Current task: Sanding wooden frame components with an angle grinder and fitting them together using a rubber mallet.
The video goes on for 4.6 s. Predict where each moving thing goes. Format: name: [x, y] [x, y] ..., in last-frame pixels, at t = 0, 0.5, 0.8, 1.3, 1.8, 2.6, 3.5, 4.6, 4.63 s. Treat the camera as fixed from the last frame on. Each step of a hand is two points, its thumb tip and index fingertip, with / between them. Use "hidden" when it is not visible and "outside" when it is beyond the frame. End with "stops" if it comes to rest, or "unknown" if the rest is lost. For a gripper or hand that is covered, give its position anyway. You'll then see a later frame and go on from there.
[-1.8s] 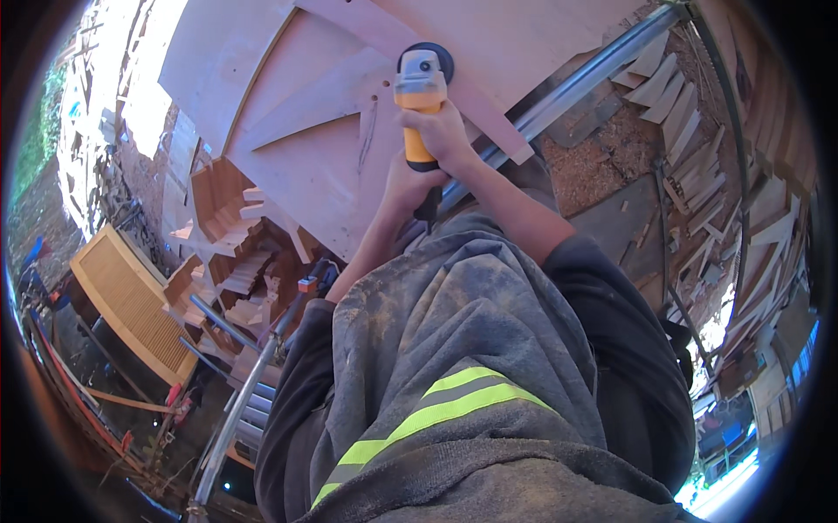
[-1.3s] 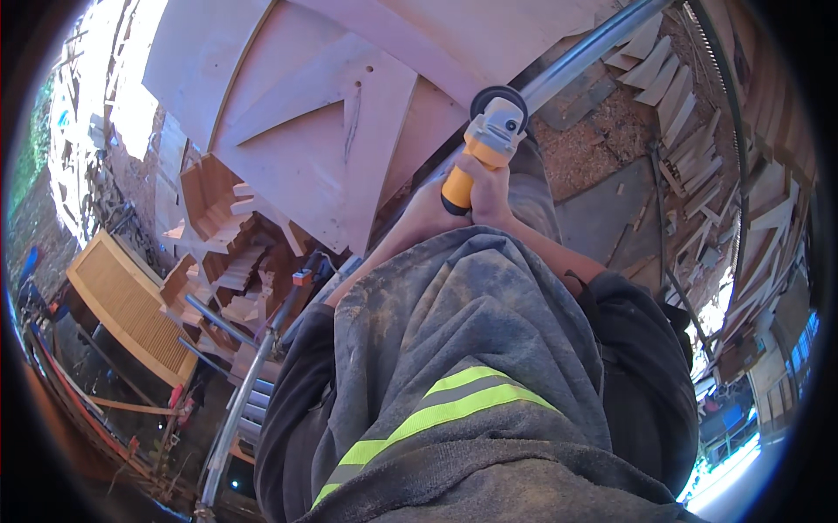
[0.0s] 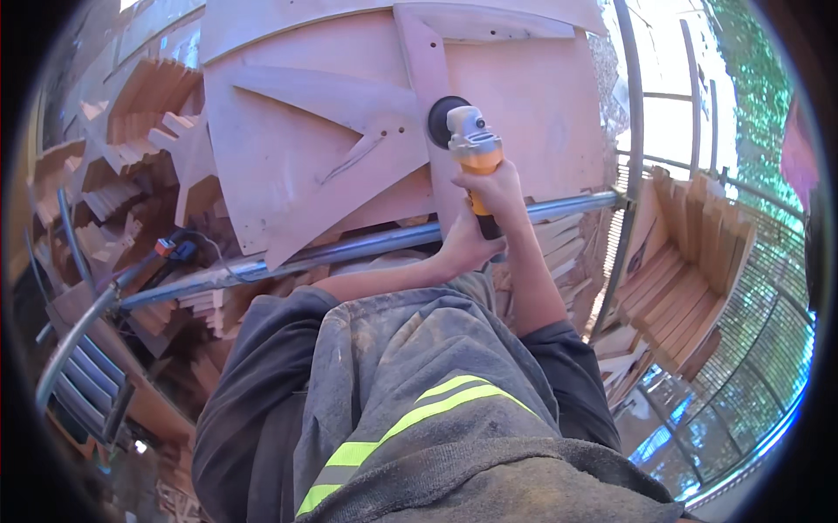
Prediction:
yellow angle grinder: [478, 163] [539, 147] [542, 139] [560, 134] [542, 175] [225, 322] [238, 197] [243, 215] [243, 215]
left hand: [511, 233]/[482, 194] [456, 235]/[429, 214] [443, 248]/[421, 232] [555, 231]/[557, 206] [518, 258]/[532, 249] [275, 333]/[258, 321] [259, 231]/[240, 221] [326, 251]/[306, 222] [330, 251]/[309, 220]
right hand: [455, 176]/[467, 164] [527, 163]/[529, 153] [530, 156]/[532, 147] [549, 124]/[540, 115] [536, 139]/[528, 136] [289, 274]/[291, 225] [448, 201]/[441, 170] [465, 237]/[480, 207] [466, 240]/[480, 210]

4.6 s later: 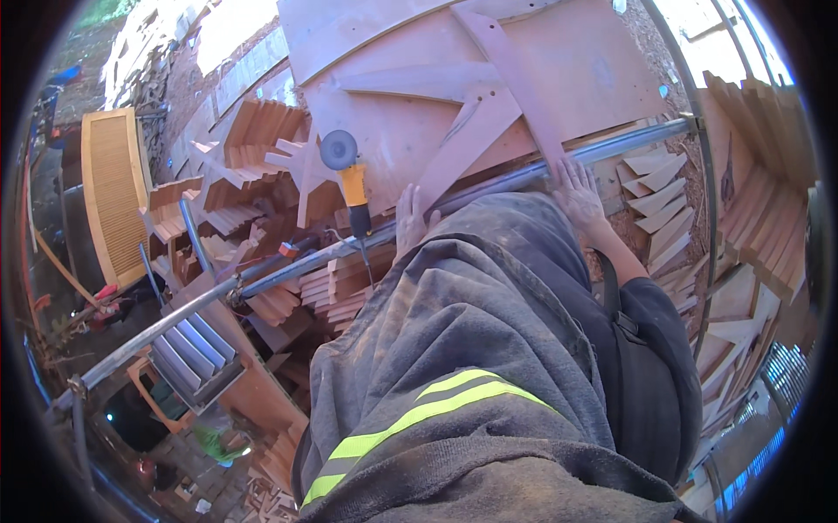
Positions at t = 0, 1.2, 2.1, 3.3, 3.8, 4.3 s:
wooden chair side frame: [501, 82] [501, 82] [501, 82] [537, 16] [558, 2] outside
left hand: [432, 214]/[411, 187] [472, 176]/[456, 139] [481, 108]/[461, 78] [399, 140]/[368, 120] [379, 99]/[347, 68] [346, 159]/[317, 120]
right hand: [557, 190]/[561, 159] [515, 135]/[515, 107] [477, 64]/[481, 42] [593, 121]/[580, 67] [603, 84]/[576, 29] [601, 74]/[571, 18]

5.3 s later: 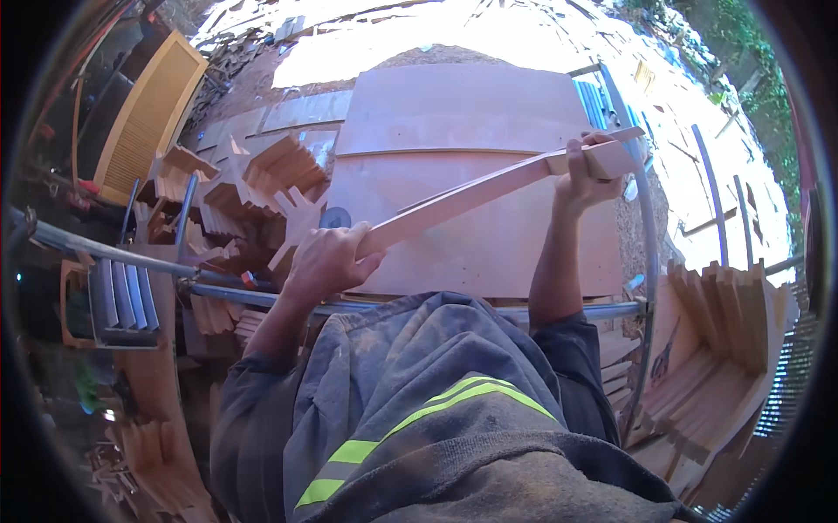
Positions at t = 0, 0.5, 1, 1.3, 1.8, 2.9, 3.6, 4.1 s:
wooden chair side frame: [550, 165] [692, 85] [693, 141] [641, 122] [558, 124] [593, 164] [565, 206] [574, 210]
left hand: [380, 255]/[366, 239] [532, 304]/[532, 251] [556, 379]/[580, 325] [550, 375]/[566, 326] [550, 373]/[562, 343] [415, 42]/[392, 31] unknown

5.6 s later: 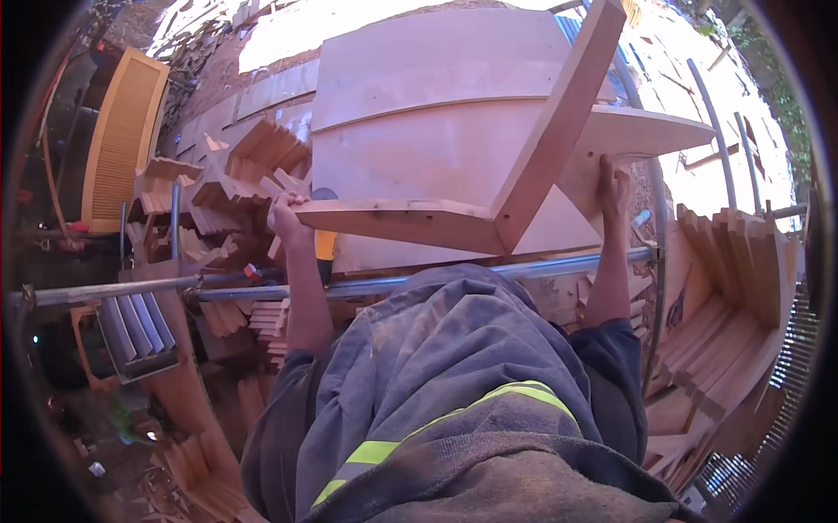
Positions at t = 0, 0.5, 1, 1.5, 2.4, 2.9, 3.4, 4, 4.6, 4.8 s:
wooden chair side frame: [576, 150] [544, 165] [530, 177] [514, 154] [514, 147] [514, 147] [512, 144] [508, 139] [513, 136] [509, 132]
left hand: [290, 196]/[287, 194] [349, 241]/[352, 239] [351, 256]/[354, 254] [359, 257]/[361, 256] [336, 248]/[323, 243] [341, 256]/[318, 242] [375, 255]/[358, 223] [414, 248]/[412, 220] [411, 248]/[407, 213] [409, 248]/[405, 213]
right hand: [599, 154]/[603, 179] [569, 162]/[584, 182] [554, 171]/[575, 188] [537, 144]/[559, 156] [500, 251]/[517, 219] [511, 252]/[536, 229] [530, 221]/[528, 225] [553, 217]/[520, 220] [558, 224]/[520, 218] [534, 222]/[518, 221]

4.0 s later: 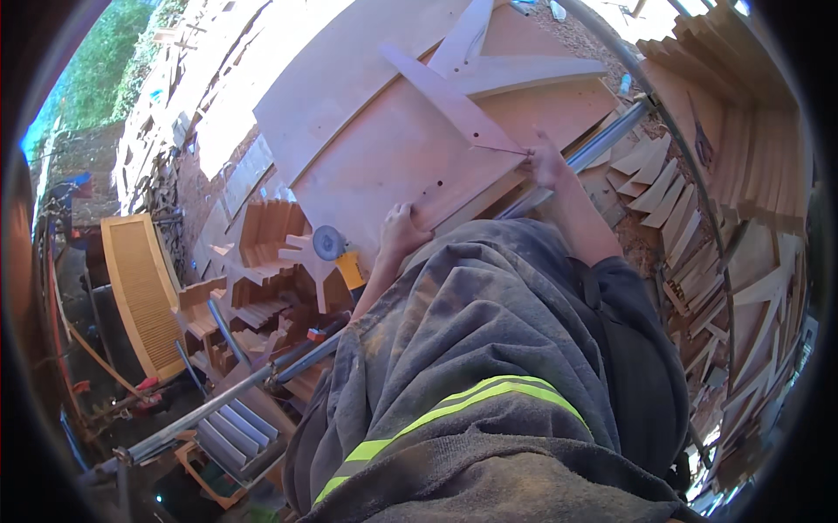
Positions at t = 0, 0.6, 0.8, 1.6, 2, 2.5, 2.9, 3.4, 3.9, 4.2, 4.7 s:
wooden chair side frame: [448, 86] [449, 79] [445, 79] [441, 66] [423, 56] [355, 56] [336, 61] [322, 103] [330, 96] [350, 104] [413, 96]
left hand: [428, 232]/[412, 209] [422, 233]/[401, 205] [421, 235]/[400, 206] [414, 229]/[386, 195] [362, 229]/[350, 188] [381, 241]/[372, 217] [397, 238]/[387, 222] [391, 177]/[388, 166] [278, 119]/[313, 128] [348, 120]/[369, 120] [430, 165]/[435, 142]
right hand: [535, 127]/[509, 150] [542, 130]/[504, 147] [521, 143]/[507, 152] [512, 105]/[511, 118] [500, 59]/[472, 67] [382, 92]/[357, 62] [332, 166]/[328, 74] [272, 80]/[247, 33] [371, 135]/[316, 89] [403, 191]/[357, 156] [470, 211]/[423, 187]

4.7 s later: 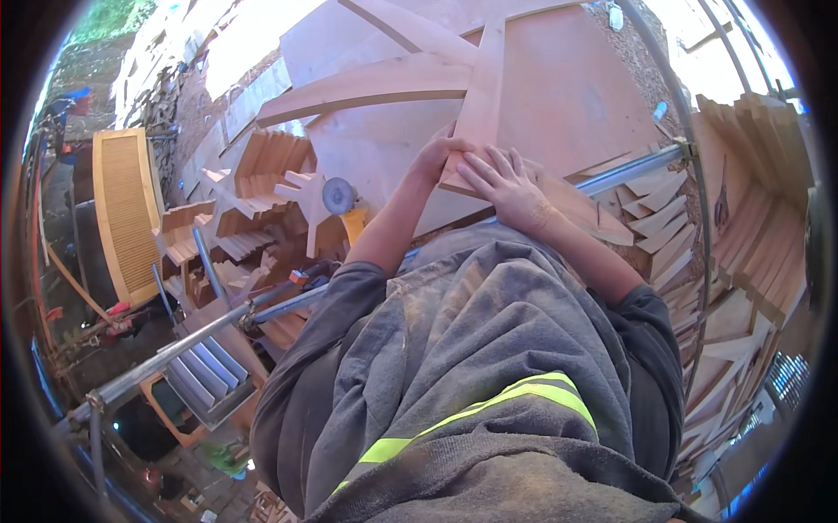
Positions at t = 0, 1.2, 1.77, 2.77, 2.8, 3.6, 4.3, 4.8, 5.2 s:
wooden chair side frame: [479, 73] [539, 141] [545, 154] [550, 161] [550, 161] [550, 161] [550, 161] [517, 155] [525, 148]
rubber mallet: hidden hidden hidden hidden hidden [743, 399] [584, 194] [571, 180] [580, 191]
left hand: [471, 144]/[479, 120] [508, 220]/[507, 201] [508, 218]/[508, 210] [525, 233]/[499, 213] [530, 235]/[508, 212] [554, 242]/[541, 241] [577, 234]/[571, 220] [571, 225]/[566, 215] [543, 223]/[546, 221]
right hand: [499, 200]/[462, 166] [530, 234]/[515, 211] [567, 291]/[594, 278] [702, 289]/[714, 290] [702, 288]/[713, 289] [735, 376]/[743, 373] [589, 208]/[594, 206] [575, 194]/[592, 201] [585, 204]/[599, 206]

